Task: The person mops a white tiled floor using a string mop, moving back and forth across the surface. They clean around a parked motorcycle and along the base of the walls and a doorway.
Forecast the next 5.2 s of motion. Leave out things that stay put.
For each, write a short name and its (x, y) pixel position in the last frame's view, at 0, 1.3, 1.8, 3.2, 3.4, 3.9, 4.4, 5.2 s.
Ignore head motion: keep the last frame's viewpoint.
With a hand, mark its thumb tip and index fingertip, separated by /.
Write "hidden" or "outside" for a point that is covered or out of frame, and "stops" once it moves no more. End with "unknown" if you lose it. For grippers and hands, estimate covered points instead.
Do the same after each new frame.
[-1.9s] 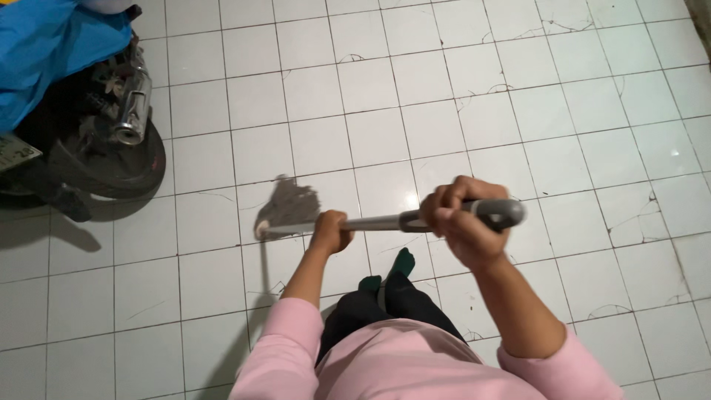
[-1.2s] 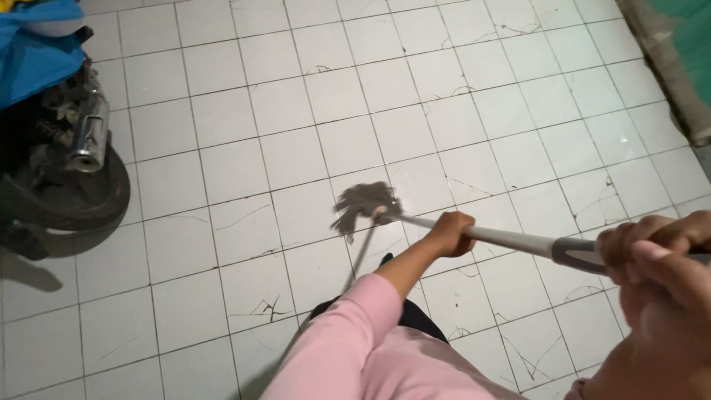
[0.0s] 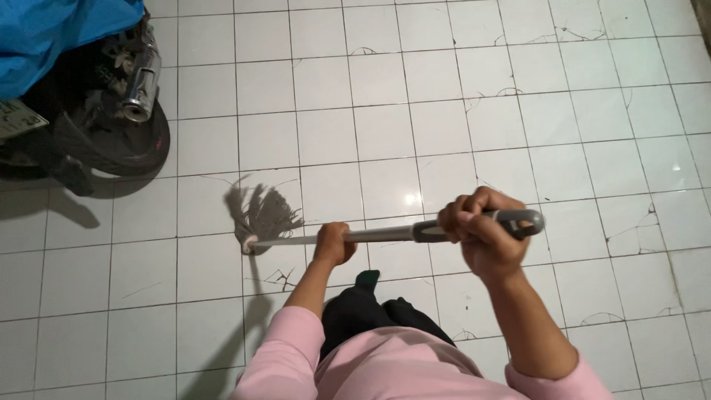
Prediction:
string mop with gray handle: (364, 236) (359, 226) (349, 235) (403, 240) (418, 239) (297, 252) (300, 233) (210, 219)
left hand: (351, 236)/(347, 242) (354, 226)/(352, 226) (347, 233)/(339, 235) (402, 239)/(398, 239) (417, 238)/(411, 242) (302, 239)/(299, 238) (316, 220)/(309, 228) (234, 204)/(233, 215)
right hand: (468, 217)/(477, 225) (473, 203)/(484, 218) (455, 202)/(460, 214) (550, 224)/(556, 247) (567, 226)/(562, 247) (367, 261)/(378, 264) (362, 189)/(378, 207) (195, 188)/(202, 192)

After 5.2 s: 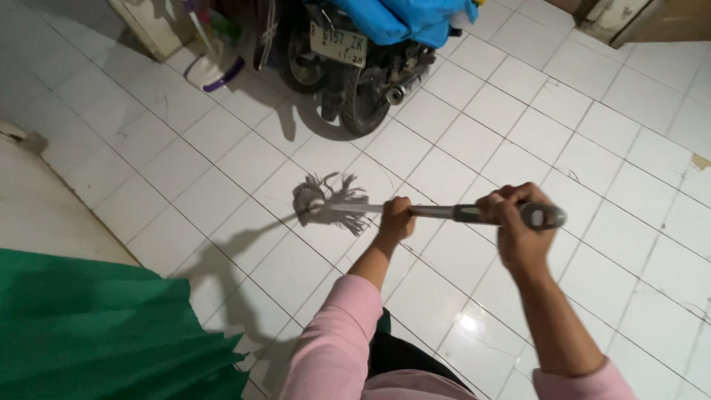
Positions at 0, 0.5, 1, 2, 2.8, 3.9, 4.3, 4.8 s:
string mop with gray handle: (422, 211) (373, 189) (308, 232) (409, 220) (386, 260) (320, 291) (361, 302) (531, 373)
left hand: (416, 208)/(406, 214) (382, 184)/(374, 192) (315, 225)/(311, 234) (404, 221)/(400, 225) (383, 253)/(373, 260) (321, 271)/(316, 275) (354, 287)/(348, 288) (520, 365)/(506, 363)
right hand: (500, 199)/(508, 207) (400, 191)/(409, 203) (351, 216)/(360, 221) (486, 174)/(501, 183) (484, 248)/(485, 268) (365, 322)/(373, 339) (434, 325)/(443, 346) outside

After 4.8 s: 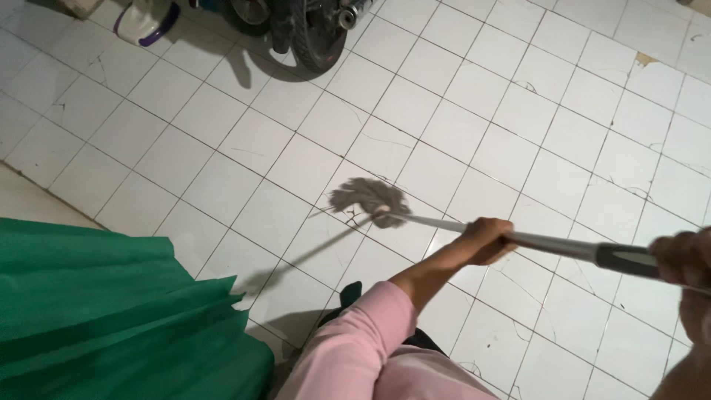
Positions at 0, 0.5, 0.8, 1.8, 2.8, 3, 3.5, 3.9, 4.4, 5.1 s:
string mop with gray handle: (524, 240) (448, 230) (360, 218) (480, 249) (393, 230) (411, 230) (370, 236) (415, 226) (306, 214) (371, 239)
left hand: (516, 242)/(503, 243) (440, 230)/(434, 229) (355, 213)/(351, 216) (471, 247)/(459, 257) (388, 227)/(381, 231) (407, 227)/(399, 231) (371, 230)/(364, 233) (416, 214)/(410, 222) (310, 202)/(305, 208) (366, 233)/(362, 239)
right hand: outside/(700, 285) (565, 249)/(573, 270) (418, 223)/(430, 238) (627, 233)/(640, 271) (488, 221)/(494, 233) (524, 209)/(537, 235) (445, 230)/(450, 245) (492, 235)/(502, 256) (329, 234)/(348, 239) (453, 223)/(462, 232)

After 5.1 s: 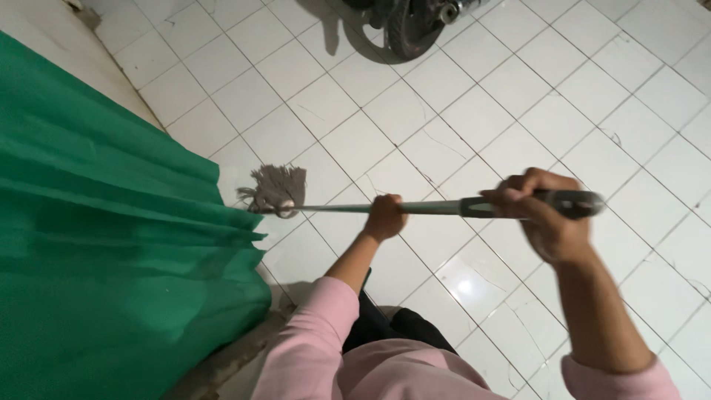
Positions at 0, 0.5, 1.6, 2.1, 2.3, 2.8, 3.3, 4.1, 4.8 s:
string mop with gray handle: (416, 208) (537, 239) (479, 213) (396, 199) (357, 211) (470, 224) (584, 254) (459, 203) (600, 299)
left hand: (404, 209)/(399, 214) (524, 239)/(510, 246) (472, 210)/(458, 215) (390, 196)/(380, 202) (349, 204)/(344, 209) (457, 221)/(446, 228) (564, 256)/(551, 258) (436, 206)/(430, 207) (578, 304)/(564, 295)
right hand: (515, 201)/(524, 210) outside (600, 219)/(612, 242) (458, 209)/(469, 221) (404, 227)/(418, 234) (601, 228)/(615, 238) outside (575, 208)/(584, 222) outside

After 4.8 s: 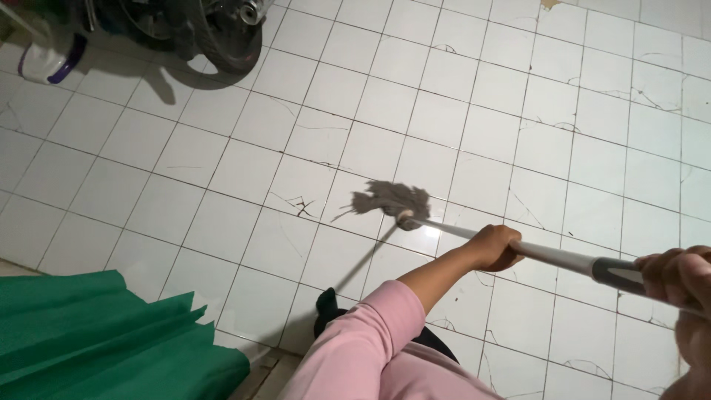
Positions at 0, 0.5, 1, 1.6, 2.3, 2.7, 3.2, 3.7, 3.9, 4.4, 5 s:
string mop with gray handle: (532, 251) (455, 220) (360, 218) (517, 236) (469, 240) (437, 241) (566, 276) (496, 237) (437, 225) (522, 241) (535, 259)
left hand: (522, 256)/(509, 254) (445, 219)/(438, 219) (349, 218)/(344, 220) (500, 239)/(494, 239) (453, 239)/(448, 237) (417, 238)/(413, 240) (551, 273)/(543, 271) (471, 238)/(467, 239) (417, 227)/(410, 227) (497, 246)/(491, 244) (519, 258)/(511, 259)
right hand: (693, 258)/(687, 299) (565, 233)/(575, 257) (423, 221)/(438, 234) (701, 233)/(705, 260) (601, 268)/(608, 292) (558, 256)/(563, 273) outside (667, 262)/(683, 285) (559, 224)/(568, 239) outside outside

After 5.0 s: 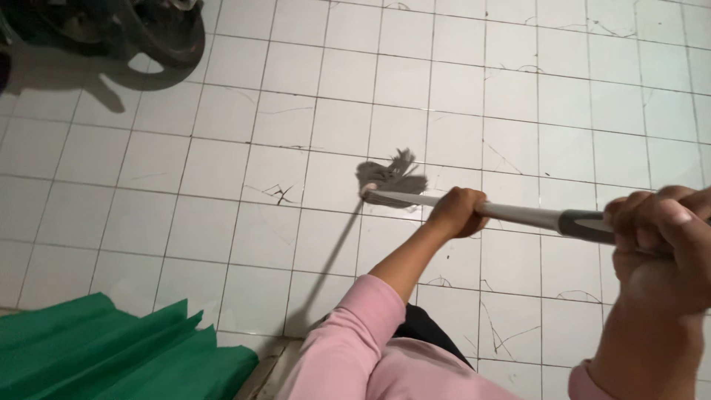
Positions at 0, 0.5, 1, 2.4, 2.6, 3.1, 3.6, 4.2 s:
string mop with gray handle: (497, 211) (343, 220) (454, 242) (552, 243) (512, 237) (481, 255) (568, 253) (416, 213)
left hand: (485, 212)/(478, 214) (333, 216)/(329, 222) (438, 236)/(434, 238) (535, 241)/(525, 245) (492, 236)/(486, 237) (461, 249)/(455, 250) (548, 251)/(538, 250) (400, 211)/(394, 213)
right hand: (668, 205)/(675, 244) (416, 198)/(430, 214) (618, 232)/(631, 261) outside outside/(710, 265) (663, 287)/(663, 312) outside (522, 212)/(531, 228)

